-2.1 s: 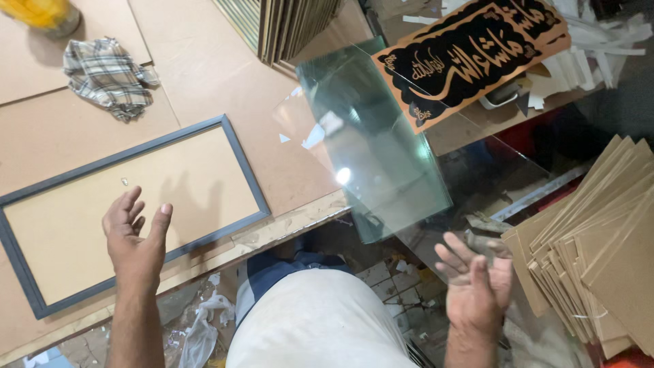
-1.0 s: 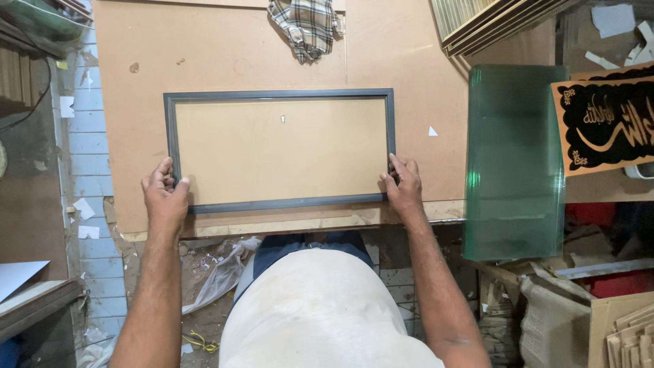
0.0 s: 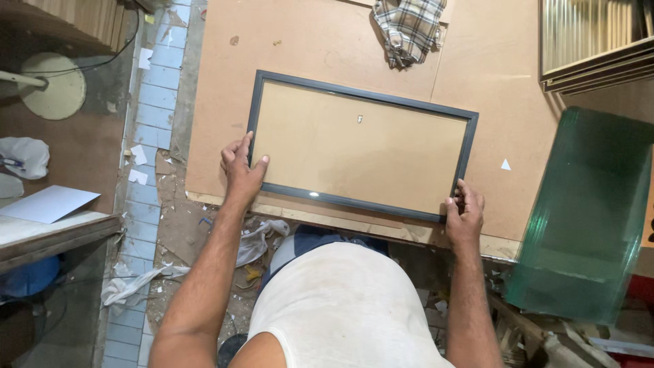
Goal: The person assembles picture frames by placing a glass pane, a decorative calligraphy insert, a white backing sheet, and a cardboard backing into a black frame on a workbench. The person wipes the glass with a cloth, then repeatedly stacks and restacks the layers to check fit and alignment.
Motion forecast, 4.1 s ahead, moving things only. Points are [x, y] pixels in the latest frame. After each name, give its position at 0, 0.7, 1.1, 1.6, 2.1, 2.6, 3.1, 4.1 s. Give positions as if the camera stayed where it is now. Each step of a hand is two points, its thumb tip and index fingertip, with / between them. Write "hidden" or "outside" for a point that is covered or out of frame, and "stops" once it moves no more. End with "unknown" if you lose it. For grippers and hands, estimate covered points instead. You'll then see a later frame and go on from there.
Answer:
clear glass pane: [360, 145] [356, 145] [352, 146] [353, 144] [355, 144] [355, 145] [351, 149] [341, 160]
left hand: [269, 159]/[251, 130] [245, 170]/[229, 148] [246, 179]/[240, 170] [243, 177]/[237, 168] [244, 175]/[237, 167] [247, 173]/[240, 165] [250, 190]/[241, 169] [321, 222]/[297, 213]
right hand: [449, 198]/[460, 178] [449, 210]/[465, 197] [445, 213]/[455, 208] [444, 213]/[456, 208] [443, 213]/[455, 208] [442, 212]/[454, 208] [442, 228]/[455, 213] [591, 220]/[638, 217]

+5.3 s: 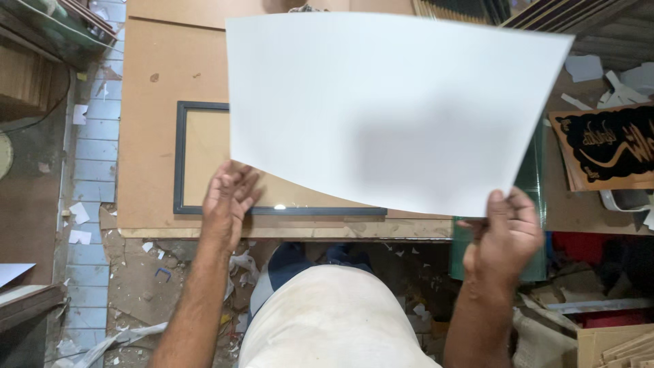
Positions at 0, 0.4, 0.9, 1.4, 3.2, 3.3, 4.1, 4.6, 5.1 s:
calligraphy sheet with white back: [383, 112] [276, 166] [284, 161] [280, 166] [285, 159] stops
brown backing board: hidden hidden hidden hidden outside outside outside [505, 294] [279, 208]
left hand: [228, 178]/[229, 163] [191, 195]/[172, 182] [193, 215]/[176, 193] [190, 216]/[184, 201] unknown
right hand: [499, 193]/[500, 190] [366, 200]/[382, 193] [367, 214]/[368, 202] [372, 210]/[375, 201] [524, 290]/[559, 294] [602, 347]/outside outside outside [406, 255]/[405, 231]

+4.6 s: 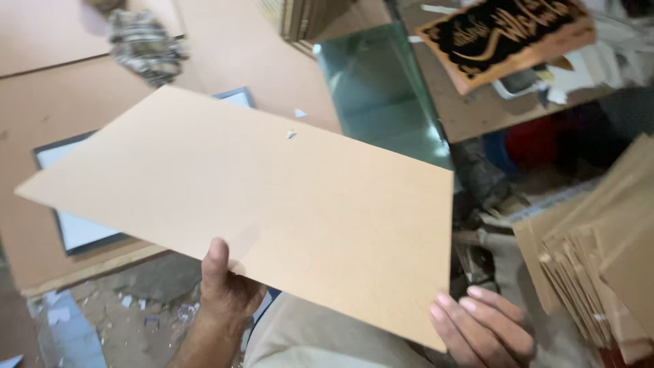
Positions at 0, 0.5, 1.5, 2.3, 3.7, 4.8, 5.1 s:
black picture frame: [143, 169] [143, 169] [140, 169] [146, 170] [156, 172] [165, 178] [166, 175]
brown backing board: [266, 204] [116, 212] [145, 172] [143, 170] [140, 170] [147, 174] [140, 171]
left hand: [234, 237]/[258, 206] [152, 252]/[146, 245] [80, 255]/[55, 237] [75, 247]/[53, 233] [62, 210]/[32, 196] [68, 254]/[44, 235] [81, 259]/[34, 245]
right hand: [436, 305]/[434, 298] [277, 212]/[280, 191] [255, 190]/[258, 166] [255, 186]/[255, 165] [222, 130]/[229, 114] [259, 190]/[264, 170] [235, 156]/[258, 122]

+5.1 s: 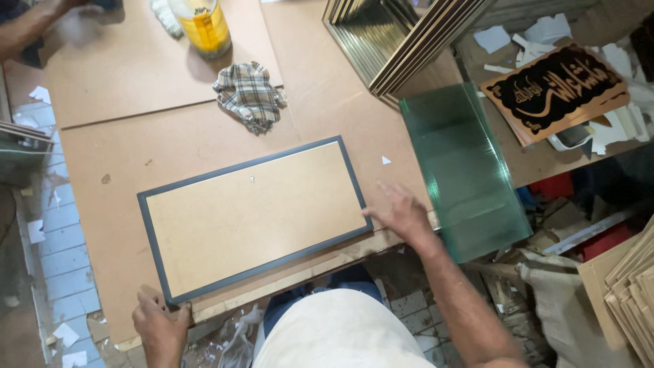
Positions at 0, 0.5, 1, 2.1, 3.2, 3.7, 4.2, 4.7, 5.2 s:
black picture frame: hidden hidden [414, 10] [257, 219] [249, 218] stops
clear glass pane: hidden hidden hidden hidden hidden [470, 191] [474, 207] [369, 237] [253, 231]
left hand: [190, 305]/[148, 292] [224, 322]/[167, 325] [279, 279]/[256, 261] [163, 290]/[152, 280] [189, 322]/[121, 303] [173, 298]/[92, 279] [180, 257]/[112, 234] [151, 262]/[156, 238] [144, 273]/[128, 262]

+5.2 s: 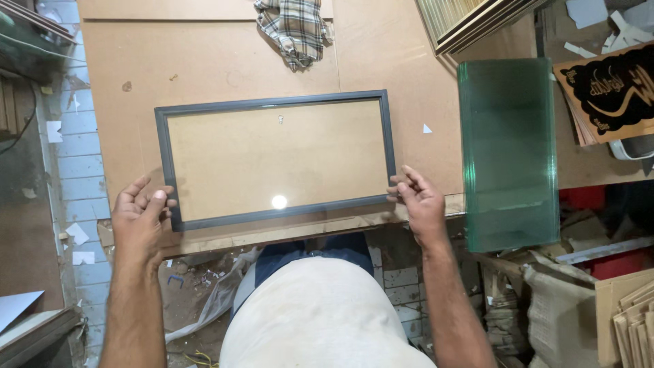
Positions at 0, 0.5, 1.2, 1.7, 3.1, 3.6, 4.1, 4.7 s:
clear glass pane: [278, 174] [274, 158] [280, 154] stops
calligraphy sheet with white back: [610, 92] [610, 92] [610, 92] [610, 92] [610, 92] outside outside [600, 118]
left hand: [163, 193]/[148, 178] [186, 182]/[165, 163] [190, 181]/[163, 160] [167, 189]/[133, 172] unknown
right hand: [401, 184]/[404, 165] [385, 169]/[389, 150] [384, 171]/[387, 153] [393, 180]/[402, 163] [552, 144]/[565, 136] [637, 116]/[638, 115] outside outside

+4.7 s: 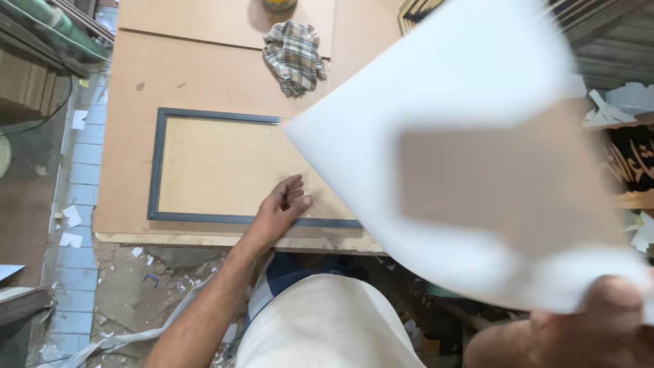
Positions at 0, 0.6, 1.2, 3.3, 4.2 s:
black picture frame: [261, 167] [261, 167] [262, 175] [347, 194] [347, 194]
calligraphy sheet with white back: [470, 164] [254, 172] [259, 174] [345, 194] [345, 194]
left hand: [307, 198]/[297, 177] [167, 196]/[148, 186] [172, 204]/[149, 188] unknown
right hand: [545, 242]/[535, 246] [350, 211]/[359, 207] [356, 213]/[371, 215] outside outside

